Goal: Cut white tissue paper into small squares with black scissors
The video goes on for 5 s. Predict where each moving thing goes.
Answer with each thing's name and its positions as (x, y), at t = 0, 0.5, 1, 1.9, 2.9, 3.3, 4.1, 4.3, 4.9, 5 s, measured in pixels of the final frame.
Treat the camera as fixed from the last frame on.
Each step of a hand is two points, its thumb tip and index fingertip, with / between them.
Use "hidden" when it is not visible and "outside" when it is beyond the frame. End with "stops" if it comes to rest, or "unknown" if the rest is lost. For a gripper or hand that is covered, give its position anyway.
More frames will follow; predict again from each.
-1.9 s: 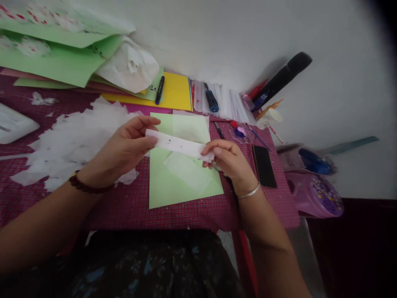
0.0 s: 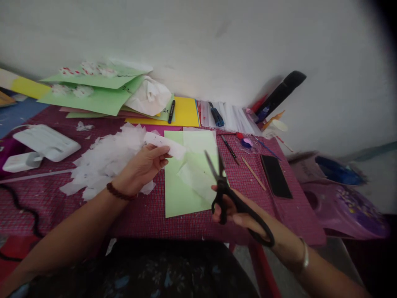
black-handled scissors: (225, 190) (209, 184) (207, 183) (204, 183) (205, 181) (203, 181) (198, 169) (196, 164) (196, 171) (194, 168)
white tissue strip with dark dots: (165, 145) (167, 147) (172, 150) (183, 165) (192, 178) (191, 181) (181, 164) (177, 167) (149, 178) (129, 166)
left hand: (173, 148)/(163, 150) (178, 153)/(171, 153) (182, 161)/(181, 149) (194, 177)/(195, 168) (189, 169)/(187, 174) (193, 173)/(187, 180) (175, 155)/(179, 157) (168, 154)/(181, 162) (160, 169)/(156, 164) (144, 160)/(137, 156)
right hand: (233, 217)/(214, 191) (224, 201)/(202, 193) (225, 196)/(200, 195) (221, 193)/(200, 199) (219, 194)/(205, 204) (220, 195)/(203, 200) (218, 179)/(190, 184) (214, 171)/(193, 181) (214, 175)/(194, 187) (209, 176)/(188, 184)

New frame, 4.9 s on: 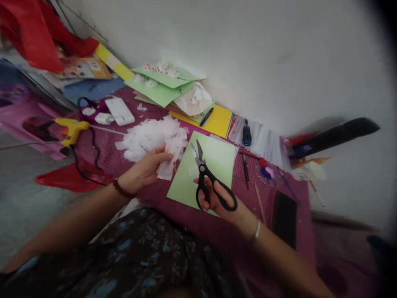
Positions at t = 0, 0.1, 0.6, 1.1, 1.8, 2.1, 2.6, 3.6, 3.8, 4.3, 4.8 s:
black-handled scissors: (204, 171) (203, 168) (179, 166) (175, 158) (174, 153) (171, 161) (168, 155) (168, 160) (165, 159) (159, 152) (174, 149)
white tissue strip with dark dots: (169, 161) (160, 147) (150, 138) (152, 143) (148, 143) (146, 139) (151, 145) (144, 139) (146, 139) (144, 137) (132, 125)
left hand: (178, 158)/(177, 153) (171, 147)/(167, 142) (152, 141)/(154, 138) (155, 145)/(159, 142) (149, 144)/(152, 143) (148, 135)/(150, 134) (157, 142)/(160, 141) (146, 135)/(144, 138) (149, 138)/(147, 143) (149, 138)/(146, 142) (136, 129)/(135, 130)
right hand: (216, 181)/(197, 183) (211, 179)/(194, 179) (176, 181)/(172, 169) (173, 167)/(169, 165) (177, 160)/(173, 170) (173, 169)/(170, 177) (167, 164)/(167, 168) (167, 170)/(167, 174) (162, 170)/(164, 171) (154, 158)/(158, 163) (183, 154)/(170, 161)

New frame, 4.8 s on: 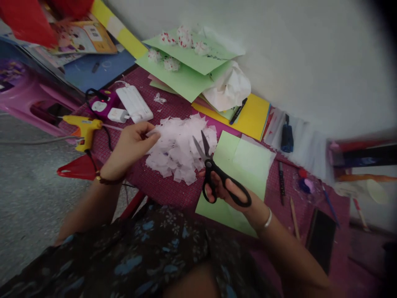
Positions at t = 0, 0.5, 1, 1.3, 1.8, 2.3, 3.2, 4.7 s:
black-handled scissors: (210, 167) (213, 176) (211, 178) (211, 177) (212, 182) (197, 172) (203, 169) (260, 217)
left hand: (160, 136)/(159, 136) (172, 146)/(180, 142) (185, 140)/(181, 142) (179, 143)/(183, 140) (175, 135)/(171, 135) (178, 149)/(176, 127) (166, 135)/(167, 120) (235, 184)/(233, 173)
right hand: (226, 180)/(203, 179) (229, 189)/(208, 188) (227, 194)/(207, 190) (226, 196)/(207, 190) (230, 211)/(208, 195) (196, 193)/(190, 180) (221, 186)/(196, 183) (266, 239)/(271, 217)

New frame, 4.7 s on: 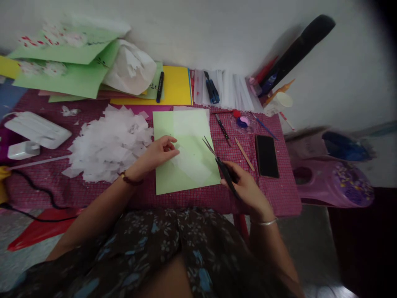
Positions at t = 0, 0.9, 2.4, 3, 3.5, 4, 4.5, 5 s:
black-handled scissors: (223, 168) (204, 156) (204, 156) (204, 156) (204, 156) (204, 156) (213, 159) (198, 160)
plain white tissue sheet: (185, 168) (181, 162) (161, 160) (159, 160) (152, 153) (137, 159) (86, 152) (77, 150)
left hand: (179, 153)/(177, 145) (166, 145)/(161, 147) (137, 159)/(138, 158) (127, 159)/(133, 170) (122, 146)/(130, 143) (145, 162)/(142, 164) (98, 151)/(84, 157) (94, 150)/(79, 149)
right hand: (219, 181)/(219, 163) (215, 162)/(207, 151) (180, 153)/(175, 153) (181, 150)/(181, 156) (169, 163)/(171, 162) (181, 168)/(176, 161) (218, 174)/(218, 160) unknown

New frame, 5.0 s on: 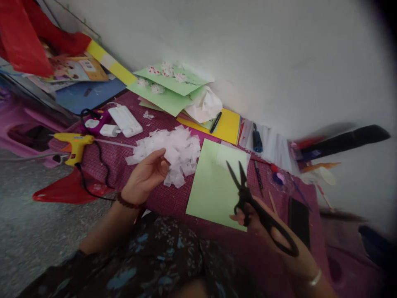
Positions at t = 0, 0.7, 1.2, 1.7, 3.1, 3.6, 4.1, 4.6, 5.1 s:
black-handled scissors: (233, 195) (214, 184) (216, 186) (216, 186) (211, 184) (210, 187) stops
plain white tissue sheet: (158, 149) (171, 146) (172, 146) hidden (190, 160) (190, 163) (190, 165) (191, 164) (192, 168)
left hand: (165, 153)/(162, 149) (179, 148)/(170, 149) (178, 147)/(170, 148) unknown

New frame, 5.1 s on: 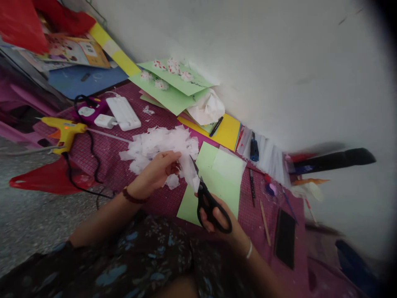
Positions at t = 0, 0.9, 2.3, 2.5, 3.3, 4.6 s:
black-handled scissors: (203, 193) (202, 191) (231, 212) (229, 214) (206, 210) (208, 195)
plain white tissue sheet: (189, 171) (188, 172) (188, 189) (187, 191) (182, 190) (180, 184)
left hand: (183, 155)/(181, 161) (186, 165)/(183, 174) (193, 184)/(206, 170) (188, 189)/(202, 175) (187, 191)/(193, 164) (186, 178)/(189, 167)
right hand: (214, 209)/(195, 198) (220, 207)/(193, 197) (231, 226)/(225, 207) (227, 232)/(222, 209) (209, 232)/(205, 204) (207, 208)/(204, 193)

